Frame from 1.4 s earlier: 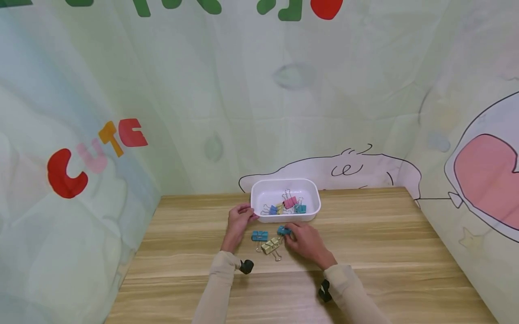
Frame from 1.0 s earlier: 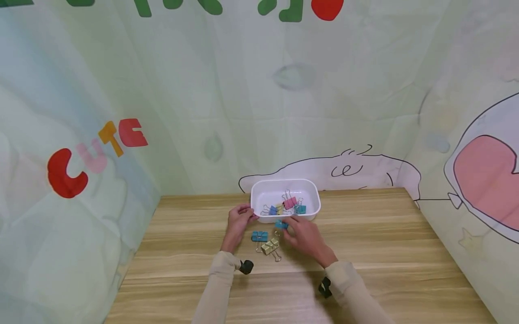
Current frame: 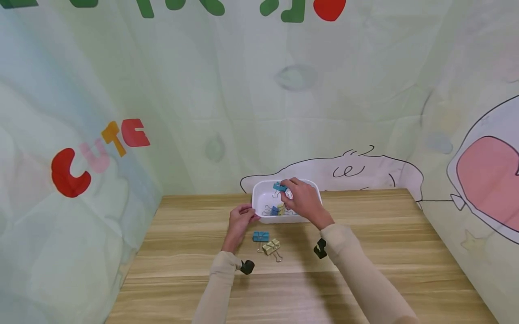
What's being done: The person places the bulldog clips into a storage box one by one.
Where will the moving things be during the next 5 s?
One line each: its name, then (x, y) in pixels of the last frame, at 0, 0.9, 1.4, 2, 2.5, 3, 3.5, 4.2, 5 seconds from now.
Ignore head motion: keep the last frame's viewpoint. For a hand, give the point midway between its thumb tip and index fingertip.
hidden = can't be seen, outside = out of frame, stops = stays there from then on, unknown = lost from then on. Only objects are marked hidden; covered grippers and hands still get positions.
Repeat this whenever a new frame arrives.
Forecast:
large yellow binder clip: (271, 247) (271, 247) (271, 247) (271, 247) (271, 247) (271, 247) (271, 248) (273, 245) (291, 208)
right hand: (271, 190) (265, 186) (265, 190) (264, 212) (265, 238) (261, 246) (259, 247) (264, 245) (281, 207)

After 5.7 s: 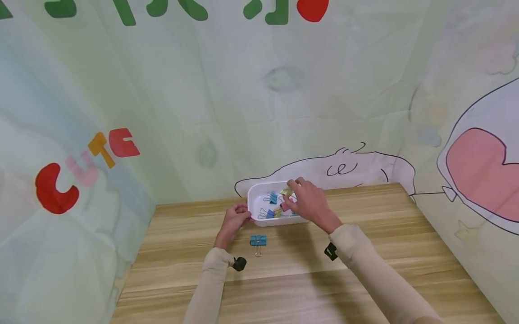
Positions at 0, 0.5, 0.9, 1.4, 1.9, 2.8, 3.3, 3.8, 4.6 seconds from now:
large yellow binder clip: (287, 192) (286, 191) (287, 190) (281, 209) stops
large blue binder clip: (258, 240) (258, 240) (258, 240) (258, 240) (258, 240) (258, 241) (259, 242) (261, 241) (267, 227)
right hand: (276, 191) (276, 190) (277, 188) (266, 196) (251, 219) (249, 240) (251, 242) (253, 242) (259, 228)

